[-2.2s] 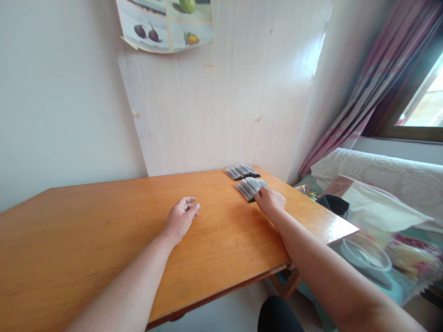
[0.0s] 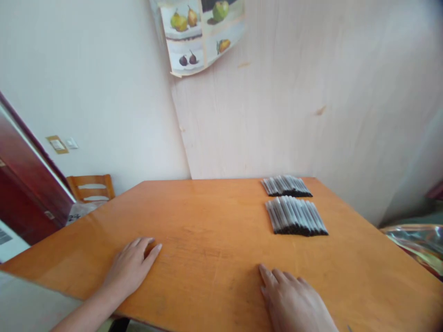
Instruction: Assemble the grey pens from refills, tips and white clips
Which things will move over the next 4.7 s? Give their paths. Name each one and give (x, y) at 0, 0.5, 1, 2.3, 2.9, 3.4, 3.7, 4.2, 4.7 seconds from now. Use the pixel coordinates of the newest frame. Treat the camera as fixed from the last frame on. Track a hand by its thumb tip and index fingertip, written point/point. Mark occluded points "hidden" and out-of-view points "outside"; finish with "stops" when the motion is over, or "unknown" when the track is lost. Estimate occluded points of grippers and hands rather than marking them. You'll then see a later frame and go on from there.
left hand: (159, 248)/(155, 244) (161, 247)/(158, 245) (162, 248)/(158, 248) (160, 252)/(160, 249) (159, 252)/(158, 250) (155, 250)/(152, 243) (151, 251)/(152, 233) (158, 255)/(161, 255) (163, 260)/(162, 257)

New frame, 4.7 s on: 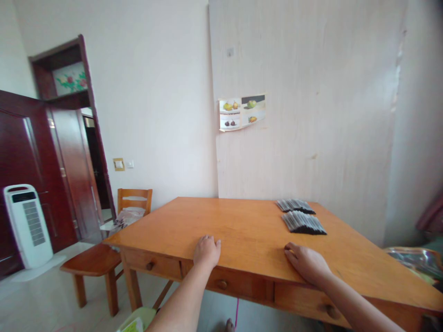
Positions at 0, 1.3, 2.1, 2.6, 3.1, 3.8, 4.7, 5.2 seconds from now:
bunch of grey pens: (303, 223) (303, 223) (303, 223) (303, 223) (303, 223) (303, 223) (297, 218) (262, 217)
left hand: (218, 241)/(214, 242) (219, 241)/(215, 244) (220, 242)/(215, 243) (219, 241)/(214, 243) (220, 239)/(213, 241) (269, 226)/(263, 222) (299, 235)/(293, 219) (265, 232)/(260, 219)
right hand: (288, 251)/(288, 253) (289, 251)/(289, 252) (289, 251)/(289, 251) (289, 251)/(289, 251) (290, 249)/(288, 249) (325, 215)/(325, 220) unknown

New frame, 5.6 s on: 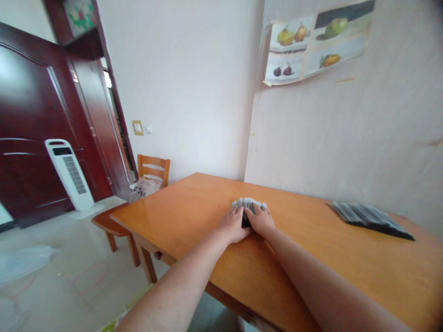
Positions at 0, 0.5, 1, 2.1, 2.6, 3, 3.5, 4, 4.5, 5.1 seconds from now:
bunch of grey pens: (248, 210) (201, 199) (195, 197) (193, 198) (192, 198) (192, 198) (193, 198) (193, 197) stops
left hand: (253, 230)/(247, 213) (199, 211)/(196, 202) (184, 209)/(185, 200) (180, 203)/(184, 200) (181, 198)/(185, 201) (179, 195)/(184, 197) (182, 196)/(185, 197) (174, 192)/(182, 197) (173, 192)/(182, 196) (191, 188)/(189, 182)

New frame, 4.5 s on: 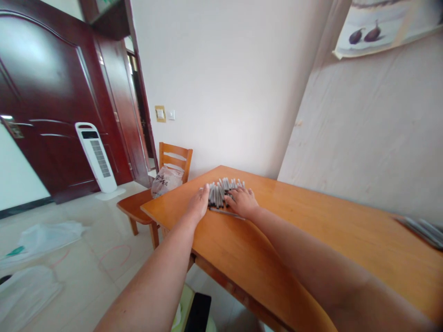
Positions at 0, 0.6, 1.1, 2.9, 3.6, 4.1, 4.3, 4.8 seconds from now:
bunch of grey pens: (425, 231) (425, 231) outside (287, 204) (257, 197) stops
left hand: (207, 186)/(214, 190) (232, 183)/(227, 176) (369, 213)/(351, 205) (316, 231)/(301, 215) (253, 201)/(248, 196) (227, 192)/(219, 188) stops
right hand: (225, 197)/(228, 195) (303, 203)/(301, 199) outside/(442, 223) (309, 209)/(308, 204) (266, 195)/(271, 195) (254, 196)/(268, 187) (254, 198)/(264, 187) (253, 197)/(259, 187)

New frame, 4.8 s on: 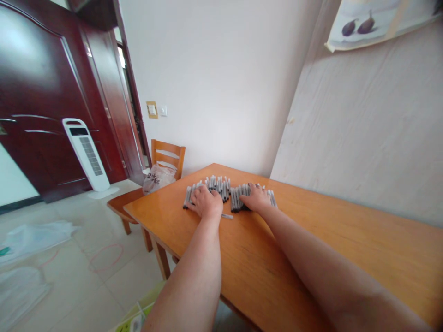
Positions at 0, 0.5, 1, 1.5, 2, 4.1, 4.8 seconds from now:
left hand: (212, 193)/(208, 189) (207, 187)/(200, 183) (207, 195)/(202, 193) (207, 195)/(202, 193) (205, 194)/(201, 192) (202, 191)/(199, 189) (193, 185)/(191, 188)
right hand: (243, 197)/(249, 186) (236, 199)/(246, 186) (238, 195)/(238, 183) (228, 188)/(227, 180) (218, 181)/(220, 176) (262, 202)/(270, 194) (265, 204)/(265, 201)

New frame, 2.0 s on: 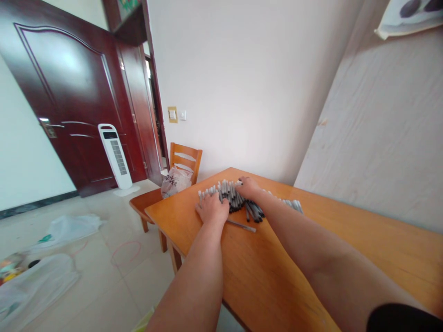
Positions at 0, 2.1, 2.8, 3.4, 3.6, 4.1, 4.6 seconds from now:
left hand: (224, 200)/(220, 197) (221, 197)/(218, 194) (213, 190)/(210, 193) (209, 188)/(209, 193) (205, 187)/(207, 192) (201, 187)/(209, 192) (212, 188)/(213, 192)
right hand: (237, 186)/(239, 180) (287, 213)/(296, 204) (291, 215)/(291, 212) unknown

